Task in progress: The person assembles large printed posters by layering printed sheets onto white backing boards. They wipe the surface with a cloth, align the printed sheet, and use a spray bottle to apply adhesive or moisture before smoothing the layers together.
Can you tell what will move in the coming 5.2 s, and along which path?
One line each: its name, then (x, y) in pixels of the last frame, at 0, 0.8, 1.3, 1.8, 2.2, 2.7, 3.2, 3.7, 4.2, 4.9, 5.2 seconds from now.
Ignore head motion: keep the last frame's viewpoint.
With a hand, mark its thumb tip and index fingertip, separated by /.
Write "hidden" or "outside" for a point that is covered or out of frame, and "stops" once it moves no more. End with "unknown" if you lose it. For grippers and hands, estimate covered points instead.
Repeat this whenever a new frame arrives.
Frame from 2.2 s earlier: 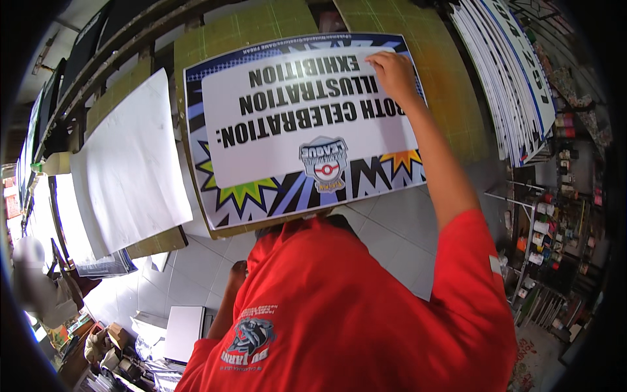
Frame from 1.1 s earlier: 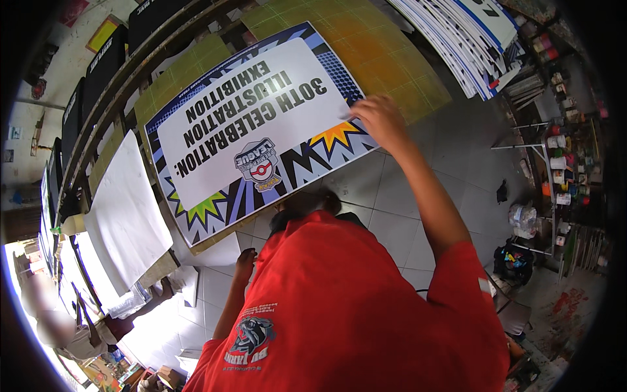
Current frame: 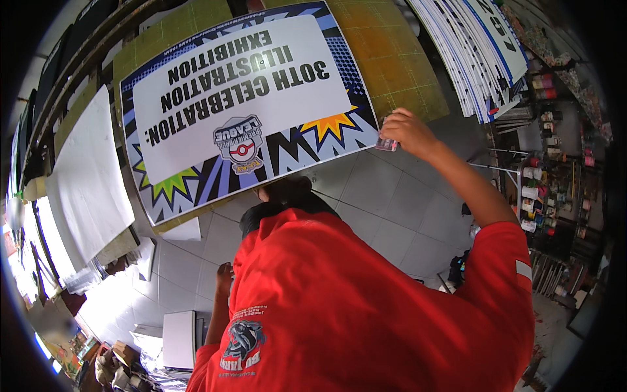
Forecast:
30th Celebration exhibition poster board: (235, 100) (235, 100) (235, 100) (235, 100) (235, 100) (235, 100) (235, 100) (235, 100) (232, 89) (236, 71) (315, 28)
small red card squeegee: (387, 142) (372, 139) (319, 122) (354, 137) (384, 132) (348, 138) (379, 130) (409, 143) (419, 164) (415, 153) (421, 125)
left hand: (229, 264)/(231, 262) (301, 279)/(299, 277) (313, 279)/(312, 277) (326, 283)/(325, 282) (326, 281)/(325, 280) (330, 283)/(329, 282) (326, 280)/(325, 278) (295, 200)/(296, 192) (288, 152)/(291, 154) (316, 108)/(306, 100) (378, 178)/(357, 151)
right hand: (394, 136)/(386, 138) (376, 127)/(374, 132) (319, 114)/(315, 120) (353, 127)/(356, 129) (381, 122)/(381, 124) (347, 130)/(345, 131) (380, 122)/(377, 123) (409, 146)/(407, 144) (417, 167)/(416, 164) (411, 155)/(409, 151) (420, 126)/(416, 119)

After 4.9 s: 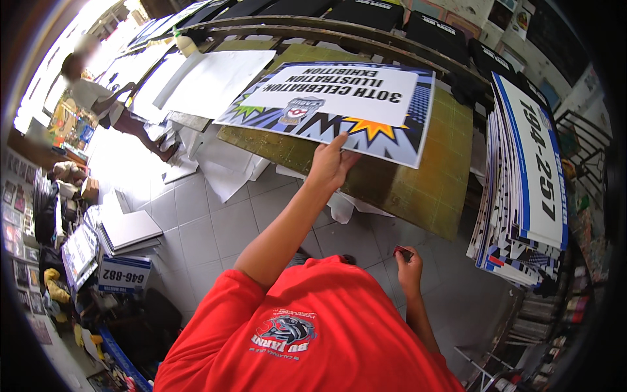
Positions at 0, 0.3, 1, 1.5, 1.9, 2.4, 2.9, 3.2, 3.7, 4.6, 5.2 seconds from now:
30th Celebration exhibition poster board: (328, 98) (357, 86) (26, 265) (68, 326) (114, 327) (133, 311) (152, 290) (154, 280) (139, 247) (138, 281) (128, 291)
small red card squeegee: (403, 254) (419, 227) (227, 226) (165, 285) (183, 254) (174, 273) hidden hidden hidden hidden (99, 257)
left hand: (344, 137)/(344, 133) (320, 134)/(325, 128) (110, 313)/(103, 300) (131, 356)/(127, 349) (139, 351)/(138, 345) (163, 320)/(164, 317) (159, 326)/(158, 305) (159, 361)/(152, 341) (200, 357)/(204, 357) (129, 290)/(120, 282) (121, 295)/(121, 294)
right hand: (398, 253)/(399, 249) (417, 226)/(418, 220) (223, 229)/(221, 223) (164, 287)/(160, 281) (182, 255)/(174, 231) (159, 264)/(170, 275) (169, 262)/(171, 264) (162, 246)/(166, 248) (143, 240)/(146, 239) (134, 275)/(138, 267) (102, 266)/(103, 260)

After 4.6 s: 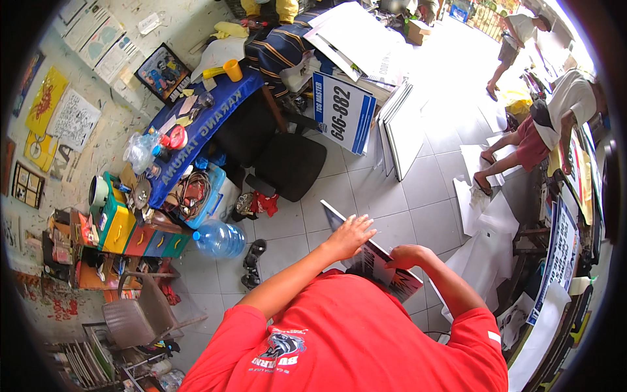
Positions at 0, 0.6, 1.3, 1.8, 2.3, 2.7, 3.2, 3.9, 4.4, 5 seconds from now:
30th Celebration exhibition poster board: (372, 260) (347, 210) (338, 138) (346, 124) (342, 118) stops
small red card squeegee: hidden (412, 175) hidden hidden (354, 235) (347, 231) hidden hidden hidden hidden
left hand: (359, 248)/(372, 230) (338, 191)/(338, 189) (333, 120)/(334, 122) (342, 108)/(342, 110) (340, 103)/(339, 105) (343, 102)/(342, 105) (340, 111)/(345, 99) (348, 168)/(339, 176) (419, 238)/(398, 238) (430, 317)/(417, 308)
right hand: (385, 268)/(395, 266) (398, 186)/(407, 185) (388, 281)/(385, 285) (373, 251)/(371, 255) (346, 227)/(346, 233) (336, 222)/(336, 229) (335, 222)/(336, 229) (315, 258)/(315, 261) (299, 267)/(298, 269) (329, 305)/(326, 305)

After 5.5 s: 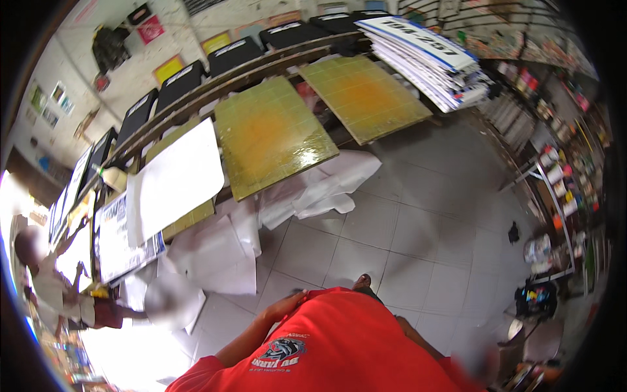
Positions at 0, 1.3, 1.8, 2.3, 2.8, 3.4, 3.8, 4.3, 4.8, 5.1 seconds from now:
small red card squeegee: hidden (356, 217) (346, 111) (289, 125) hidden hidden hidden hidden hidden hidden
large glossy white sheet: (176, 181) (154, 170) (119, 89) (220, 90) (301, 120) (305, 140) (304, 137) (311, 134) stops
left hand: (303, 290)/(309, 296) (161, 168)/(161, 157) unknown
right hand: (385, 323)/(384, 321) (355, 216)/(354, 210) (346, 116)/(341, 105) (311, 106)/(285, 125) (355, 116)/(348, 120) (375, 115)/(370, 121) (386, 118)/(384, 119) (398, 128)/(399, 133) (403, 129)/(404, 132) (403, 131)/(405, 131)

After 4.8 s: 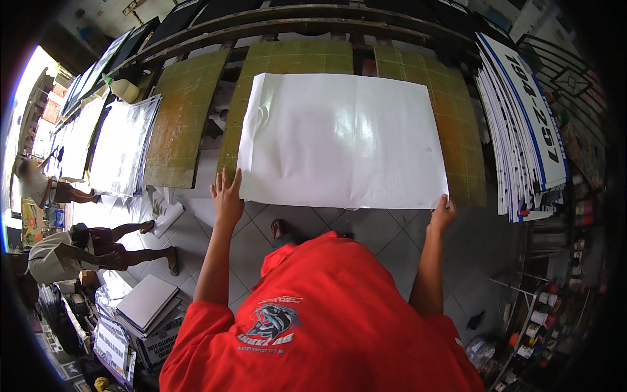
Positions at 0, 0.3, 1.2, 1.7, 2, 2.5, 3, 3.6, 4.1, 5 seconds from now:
small red card squeegee: hidden hidden hidden hidden (409, 160) (302, 194) (241, 237) (251, 163) (254, 163) (245, 175)
black cloth: (455, 53) (455, 53) (455, 53) (455, 53) (455, 53) (455, 53) (444, 40) (324, 155) (446, 163) (412, 108)
left hand: (237, 194)/(238, 170) (262, 209)/(241, 184) (297, 146)/(284, 119) (301, 134)/(285, 109) (353, 143)/(346, 120) (291, 188)/(290, 183) (231, 235)/(228, 230) (243, 159)/(244, 159) (249, 160)/(249, 160) (240, 170)/(239, 170)
right hand: (443, 195)/(443, 195) (442, 198)/(444, 197) (447, 204)/(449, 204) (456, 202)/(457, 205) (409, 153)/(415, 143) (435, 54)/(463, 45) (446, 50)/(454, 38) (336, 170)/(343, 154) (463, 161)/(477, 156) (397, 125)/(402, 103)

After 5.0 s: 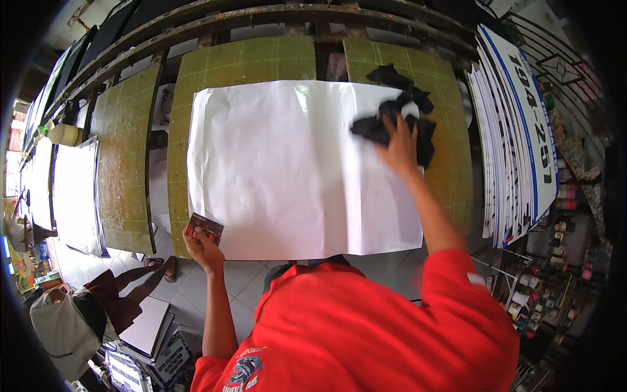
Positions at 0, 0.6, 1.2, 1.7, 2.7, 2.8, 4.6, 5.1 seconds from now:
small red card squeegee: (204, 230) (206, 226) (206, 227) (205, 223) (209, 312) (214, 317) (236, 318) (280, 337)
black cloth: (394, 122) (387, 98) (401, 97) (383, 233) (233, 155) (229, 142) (508, 25) (359, 102)
left hand: (197, 228)/(196, 224) (198, 225)/(198, 223) (199, 224)/(196, 221) (198, 220)/(196, 218) (201, 311)/(200, 305) (207, 318)/(207, 313) (229, 315)/(228, 311) (272, 337)/(272, 334)
right hand: (375, 144)/(381, 116) (353, 91)/(359, 69) (391, 111)/(399, 88) (378, 256)/(370, 232) (215, 178)/(200, 144) (216, 157)/(202, 125) unknown

